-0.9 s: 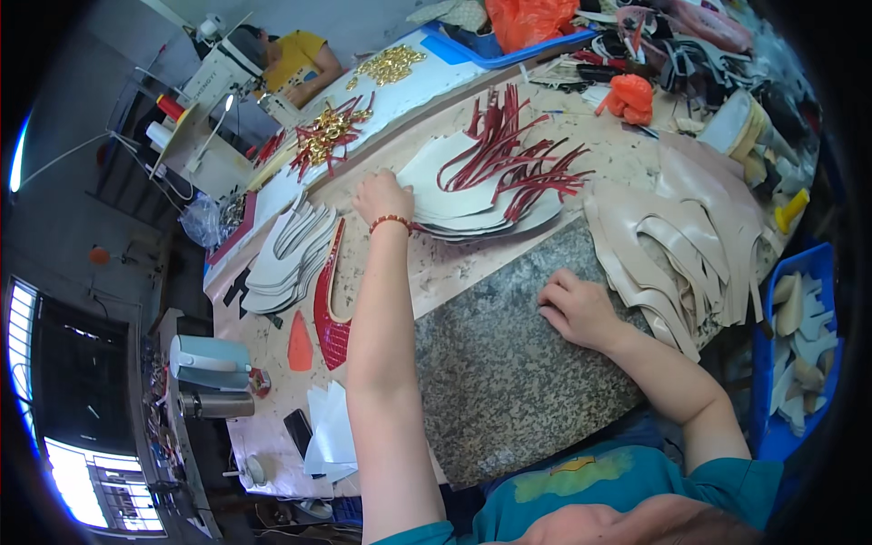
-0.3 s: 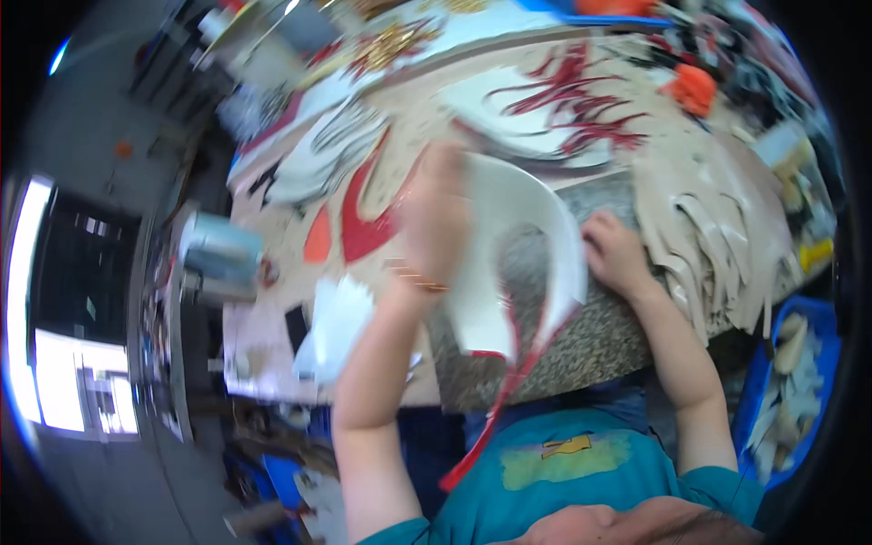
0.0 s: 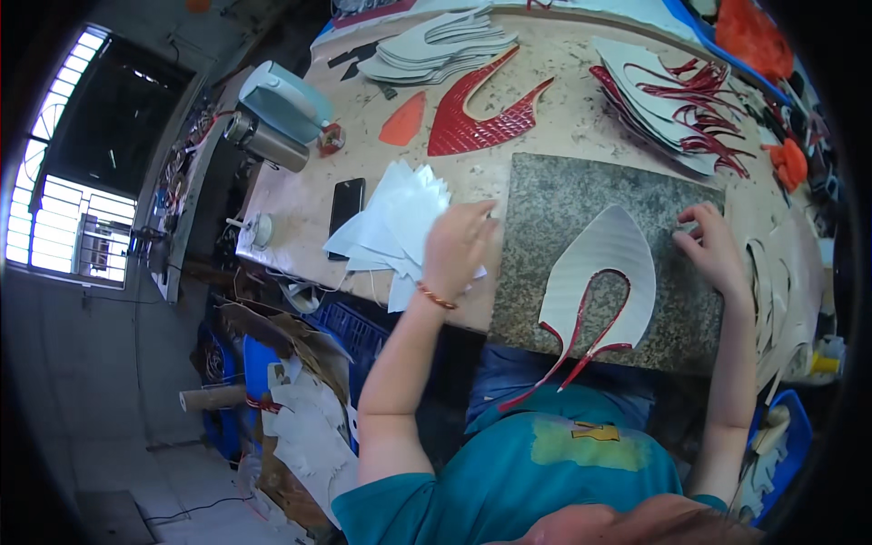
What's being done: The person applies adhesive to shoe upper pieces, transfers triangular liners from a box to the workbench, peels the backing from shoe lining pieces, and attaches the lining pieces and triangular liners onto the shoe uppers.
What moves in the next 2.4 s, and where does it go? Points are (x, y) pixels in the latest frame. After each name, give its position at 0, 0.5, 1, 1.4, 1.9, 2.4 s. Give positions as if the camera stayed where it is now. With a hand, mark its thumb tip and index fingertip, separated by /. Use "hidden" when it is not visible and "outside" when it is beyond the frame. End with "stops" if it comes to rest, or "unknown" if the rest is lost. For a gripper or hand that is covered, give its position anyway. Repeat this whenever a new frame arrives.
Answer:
white shoe upper with red trim: (609, 249) (609, 249) (609, 249) (609, 249) (595, 283) (611, 278)
white triangular liner: (411, 215) (328, 164) (620, 255) (660, 241) (611, 255) (613, 253)
left hand: (496, 231)/(489, 204) (329, 203)/(341, 201) (574, 260)/(578, 260) (595, 246)/(603, 207) (579, 258)/(574, 226) (582, 264)/(590, 241)
right hand: (683, 234)/(687, 220) (514, 268)/(518, 236) (664, 254)/(643, 244) (662, 251)/(661, 229) (624, 275)/(635, 238) (622, 281)/(625, 255)

